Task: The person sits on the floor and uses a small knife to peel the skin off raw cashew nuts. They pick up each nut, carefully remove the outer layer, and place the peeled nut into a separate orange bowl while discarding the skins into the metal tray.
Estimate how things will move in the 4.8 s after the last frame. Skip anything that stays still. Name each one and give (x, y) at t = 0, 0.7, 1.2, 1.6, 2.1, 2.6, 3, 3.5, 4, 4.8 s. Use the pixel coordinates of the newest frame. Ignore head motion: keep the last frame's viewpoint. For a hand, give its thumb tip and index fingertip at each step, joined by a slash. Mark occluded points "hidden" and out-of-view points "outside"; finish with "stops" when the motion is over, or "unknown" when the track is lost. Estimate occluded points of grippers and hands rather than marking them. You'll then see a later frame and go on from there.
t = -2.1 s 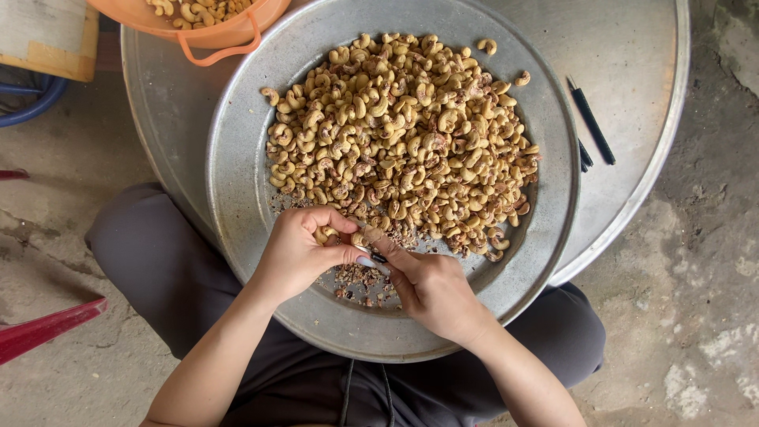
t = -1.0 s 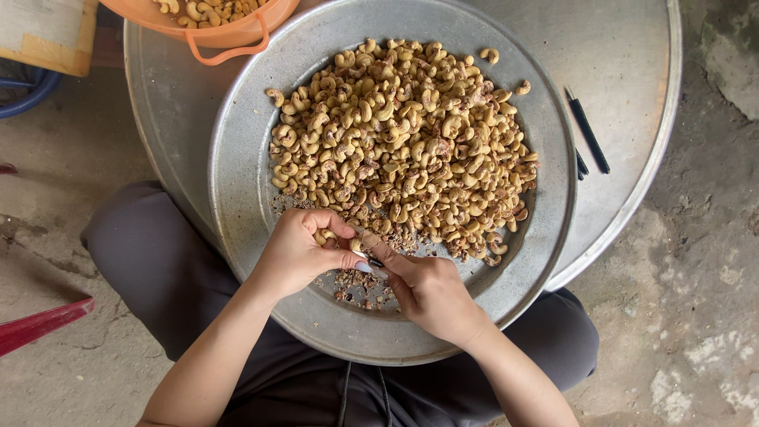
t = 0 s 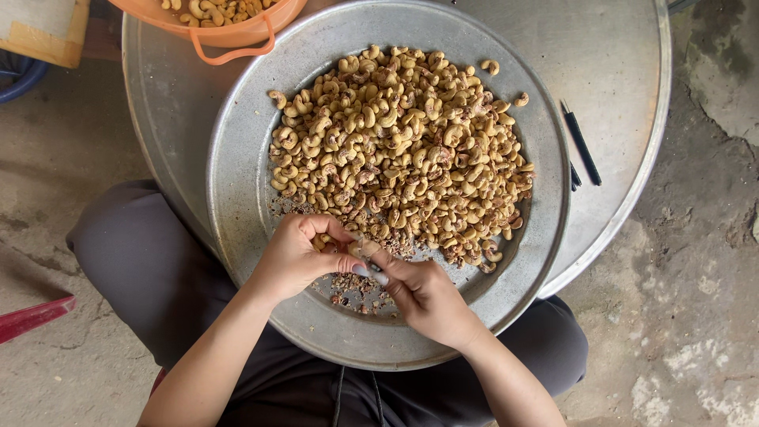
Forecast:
small black-handled peeling knife: (372, 267) (416, 234) (415, 246) (393, 252) (388, 251) (377, 256) (376, 263) (382, 258) (412, 247) (410, 247)
cashew nut: (355, 249) hidden hidden hidden (331, 239) (327, 242) (324, 248) (320, 247) hidden hidden
cashew nut: hidden (392, 221) (377, 230) (366, 232) (368, 241) (361, 244) (359, 249) (356, 247) hidden hidden
left hand: (368, 265)/(357, 253) (377, 226)/(382, 220) (370, 229)/(379, 232) (366, 240)/(375, 225) (374, 248)/(381, 221) (369, 254)/(373, 213) (367, 263)/(366, 210) (361, 259)/(359, 208) unknown
right hand: (379, 273)/(356, 245) (421, 248)/(408, 217) (421, 257)/(404, 224) (396, 260)/(380, 225) (404, 265)/(385, 231) (397, 269)/(375, 237) (394, 272)/(374, 239) (394, 270)/(370, 247) (417, 261)/(394, 229) (411, 257)/(394, 225)

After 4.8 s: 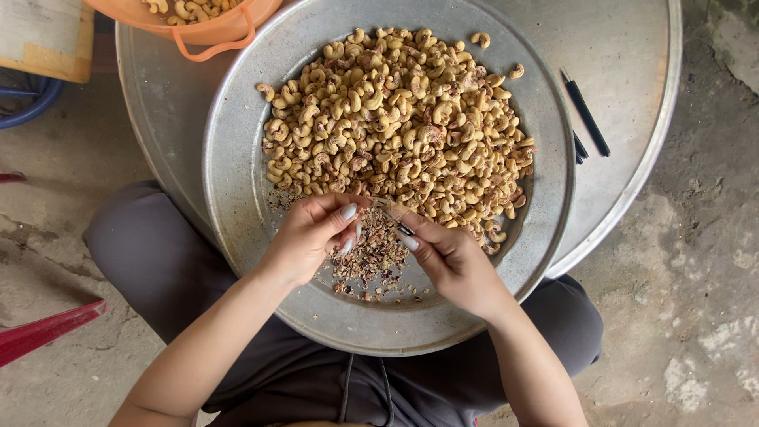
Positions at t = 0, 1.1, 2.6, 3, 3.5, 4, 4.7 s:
small black-handled peeling knife: (403, 229) (376, 244) (368, 242) (369, 245) (374, 248) (375, 247) (409, 222)
cashew nut: (363, 208) (365, 230) (355, 230) (353, 232) (351, 238) (348, 228) hidden
left hand: (357, 217)/(369, 209) (369, 233)/(372, 224) (355, 236)/(352, 236) (351, 236)/(349, 236) (344, 241)/(346, 246) (342, 229)/(343, 235) (332, 210)/(341, 207)
right hand: (405, 239)/(386, 207) (384, 255)/(365, 214) (393, 252)/(365, 219) (389, 255)/(366, 221) (387, 256)/(362, 237) (387, 254)/(361, 224) (413, 233)/(392, 226)

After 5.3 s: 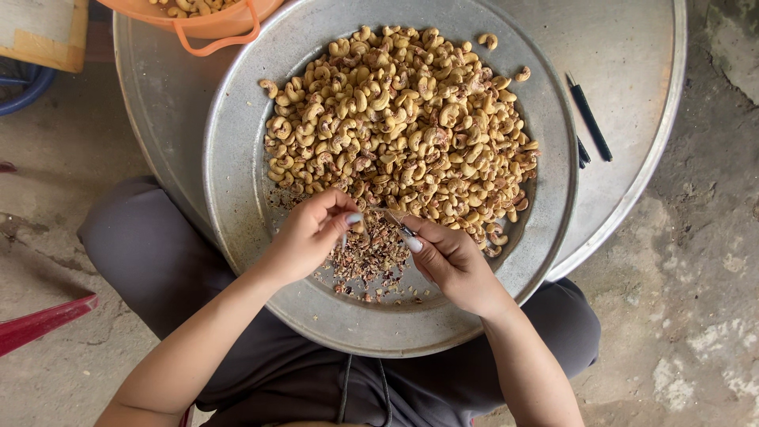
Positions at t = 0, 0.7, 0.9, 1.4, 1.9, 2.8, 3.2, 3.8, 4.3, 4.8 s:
small black-handled peeling knife: (404, 229) (377, 241) (380, 243) (380, 240) (373, 240) (403, 218) (395, 225) (390, 231) (379, 240) (381, 242)
cashew nut: (357, 224) (360, 225) (363, 226) (360, 229) (358, 229) (312, 188) hidden hidden hidden hidden
left hand: (354, 215)/(359, 219) (354, 224)/(367, 214) (361, 227)/(371, 216) (360, 227)/(368, 223) (350, 228)/(366, 225) (322, 205)/(330, 225) (345, 237)/(347, 224) (347, 221)/(349, 222) (359, 227)/(370, 216) (360, 227)/(371, 212)
right hand: (409, 244)/(387, 227) (384, 251)/(369, 221) (385, 254)/(368, 219) (400, 249)/(374, 218) (390, 255)/(372, 223) (408, 230)/(395, 204) (401, 236)/(388, 204) (397, 244)/(382, 215) (385, 247)/(371, 215) (383, 252)/(365, 215)

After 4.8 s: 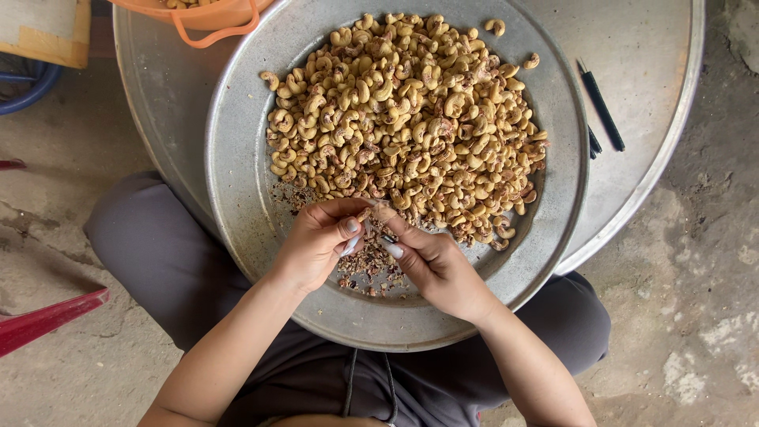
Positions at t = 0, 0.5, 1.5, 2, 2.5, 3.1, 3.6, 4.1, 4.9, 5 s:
small black-handled peeling knife: (387, 237) (379, 238) (387, 232) (384, 237) (379, 240) (378, 249) (374, 248) (379, 239) (374, 248) (373, 248)
left hand: (365, 222)/(376, 206) (362, 221)/(370, 213) (366, 225)/(371, 217) (363, 221)/(368, 212) (363, 224)/(364, 211) (370, 241)/(365, 230) (368, 247)/(360, 235) (367, 245)/(360, 233) (365, 251)/(355, 231) (364, 251)/(355, 231)
right hand: (388, 247)/(370, 209) (386, 248)/(369, 208) (400, 243)/(381, 211) (391, 250)/(376, 212) (397, 251)/(377, 215) (390, 259)/(371, 218) (386, 260)/(365, 225) (398, 252)/(374, 221) (389, 259)/(367, 226) (388, 258)/(367, 227)

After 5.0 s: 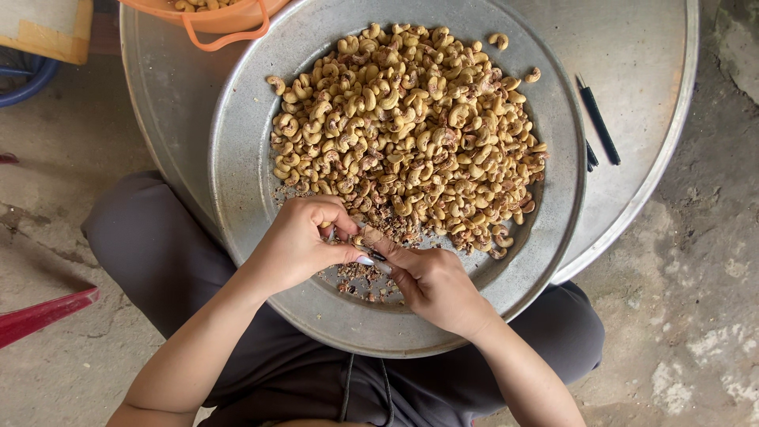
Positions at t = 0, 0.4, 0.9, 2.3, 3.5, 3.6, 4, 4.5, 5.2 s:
left hand: (366, 256)/(357, 237) (374, 254)/(367, 242) (369, 256)/(363, 245) (379, 246)/(366, 242) (375, 250)/(366, 247) (375, 248)/(368, 243) (367, 241)/(365, 232) (368, 244)/(362, 237) (370, 247)/(361, 239)

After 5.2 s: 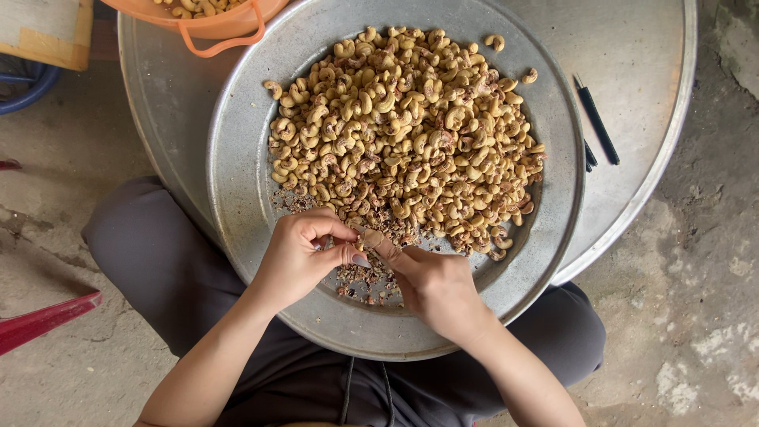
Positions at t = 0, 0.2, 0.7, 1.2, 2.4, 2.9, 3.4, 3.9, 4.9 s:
small black-handled peeling knife: (379, 256) (381, 250) (381, 255) (395, 247) (378, 258) stops
cashew nut: (359, 243) (359, 238) (364, 240) (355, 224) (358, 238) (359, 237) (355, 244) stops
left hand: (369, 251)/(360, 243) (367, 251)/(362, 244) (377, 245)/(375, 239) (358, 226)/(366, 241) (356, 247)/(360, 272) (361, 247)/(368, 267) (351, 252)/(354, 270) (365, 253)/(361, 272) (359, 251)/(355, 270)
right hand: (399, 262)/(373, 233) (398, 254)/(373, 223) (389, 267)/(372, 229) (399, 261)/(382, 225) (391, 272)/(378, 227) (389, 268)/(376, 226) (388, 276)/(371, 235) (389, 263)/(369, 229) (389, 267)/(369, 233)

